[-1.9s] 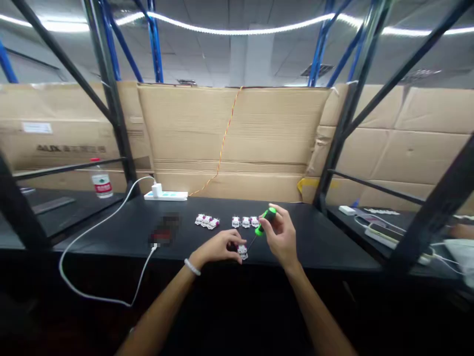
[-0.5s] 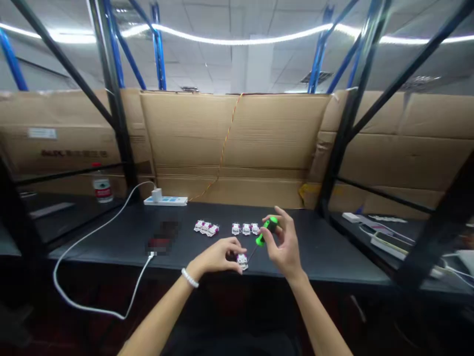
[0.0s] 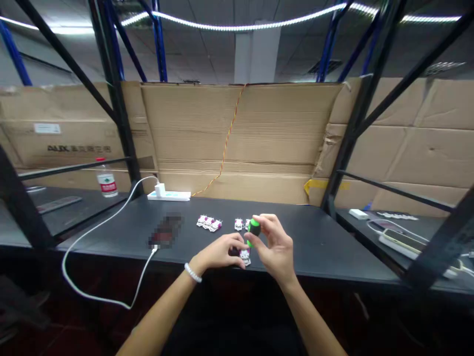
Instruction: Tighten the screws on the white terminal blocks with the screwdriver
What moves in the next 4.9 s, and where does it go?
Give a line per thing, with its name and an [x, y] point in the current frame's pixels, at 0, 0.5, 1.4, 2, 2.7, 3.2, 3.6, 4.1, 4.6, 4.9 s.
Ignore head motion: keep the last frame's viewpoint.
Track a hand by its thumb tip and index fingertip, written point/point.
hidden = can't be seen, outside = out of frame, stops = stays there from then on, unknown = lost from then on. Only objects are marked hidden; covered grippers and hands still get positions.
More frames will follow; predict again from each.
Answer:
green and black screwdriver: [253, 234] [264, 231] stops
right hand: [249, 234]/[252, 220] [265, 221]/[267, 211] [265, 222]/[267, 209] [262, 223]/[266, 209] [268, 222]/[267, 206] [265, 221]/[269, 208] [266, 221]/[269, 206] [269, 220]/[270, 205] [272, 219]/[270, 204] [267, 221]/[270, 206]

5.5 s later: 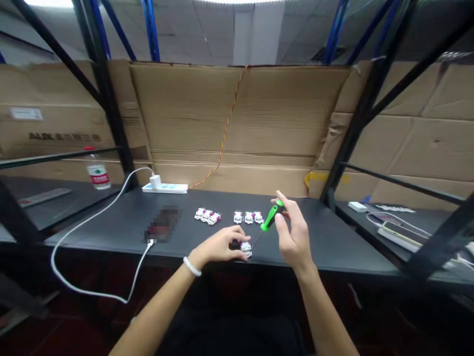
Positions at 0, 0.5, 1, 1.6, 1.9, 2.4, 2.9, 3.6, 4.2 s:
right hand: [278, 214]/[274, 193] [266, 217]/[271, 196] [264, 216]/[269, 199] [272, 214]/[273, 192] [260, 217]/[270, 199] [264, 215]/[272, 199] [266, 215]/[270, 198] [271, 221]/[271, 199] [275, 216]/[279, 195]

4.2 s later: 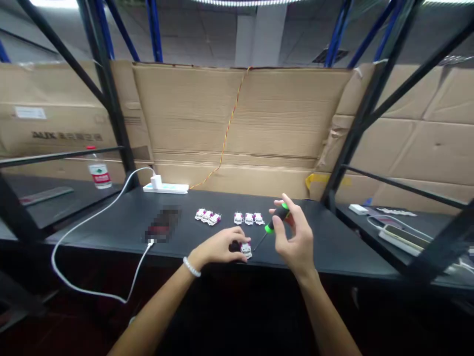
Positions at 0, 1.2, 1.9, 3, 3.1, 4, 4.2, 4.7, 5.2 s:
green and black screwdriver: [273, 223] [282, 222] [285, 220] [263, 224] [262, 224] [262, 225] [261, 225] [255, 222] [252, 219]
left hand: [250, 263]/[253, 244] [246, 247]/[244, 254] [250, 236]/[250, 242] [240, 248]/[246, 247] [241, 248]/[245, 248] stops
right hand: [275, 217]/[280, 196] [283, 215]/[289, 194] [287, 214]/[294, 194] [263, 217]/[272, 204] [263, 217]/[272, 205] [261, 219]/[271, 206] [261, 220]/[269, 206] [259, 216]/[259, 202] [257, 212]/[253, 197]

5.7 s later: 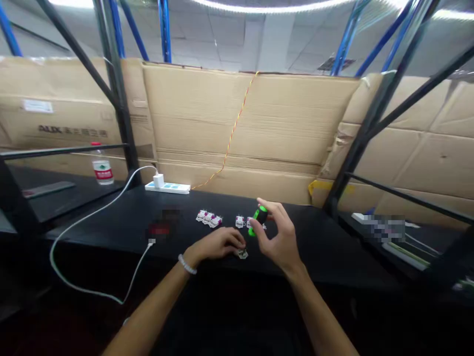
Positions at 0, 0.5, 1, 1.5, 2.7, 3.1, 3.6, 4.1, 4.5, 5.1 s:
right hand: [255, 219]/[257, 201] [255, 219]/[260, 201] [262, 216]/[261, 199] [265, 216]/[257, 197] [263, 215]/[261, 198] [263, 216]/[260, 199] [257, 215]/[261, 200] [265, 214]/[257, 196] [266, 214]/[258, 196] [259, 215]/[260, 199]

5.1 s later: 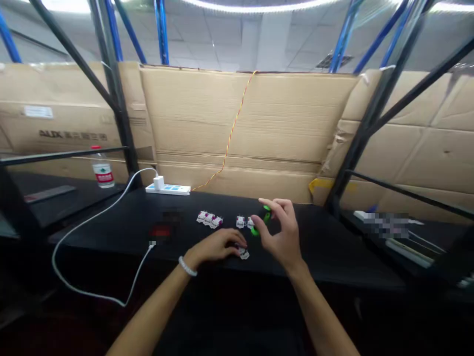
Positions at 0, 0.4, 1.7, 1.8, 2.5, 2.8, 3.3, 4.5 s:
green and black screwdriver: [258, 224] [256, 222] [266, 225] [270, 225] [292, 223] stops
white and purple terminal block: [243, 253] [244, 253] [241, 251] [240, 251] [245, 246] [244, 248] hidden [232, 221]
left hand: [244, 254]/[247, 253] [243, 255]/[247, 253] [243, 255]/[244, 257] [242, 253]/[242, 256] [242, 250]/[244, 254] [243, 253]/[249, 249] [245, 256]/[254, 257] [233, 229]/[235, 229]
right hand: [258, 215]/[259, 199] [256, 216]/[256, 199] [273, 221]/[276, 198] [277, 221]/[282, 199] [302, 219]/[309, 198] [299, 219]/[305, 198] [299, 220]/[303, 199] [296, 220]/[299, 200]

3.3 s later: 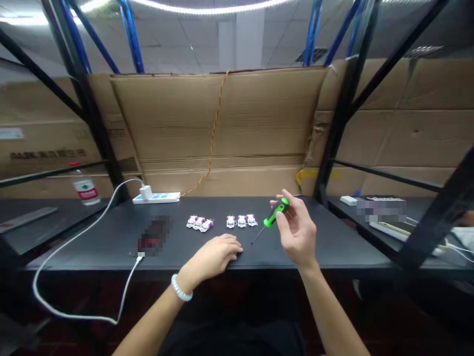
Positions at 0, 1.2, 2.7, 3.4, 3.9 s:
green and black screwdriver: [272, 218] [271, 219] [270, 222] [260, 222] [255, 226]
white and purple terminal block: [207, 225] hidden [231, 252] [240, 252] [240, 252]
left hand: [235, 255]/[244, 255] [224, 230]/[226, 229] [228, 260]/[232, 251] [242, 261]/[242, 248] [244, 261]/[241, 249]
right hand: [279, 213]/[281, 192] [277, 214]/[277, 194] [268, 217]/[279, 204] [258, 216]/[265, 205] [257, 220]/[257, 206]

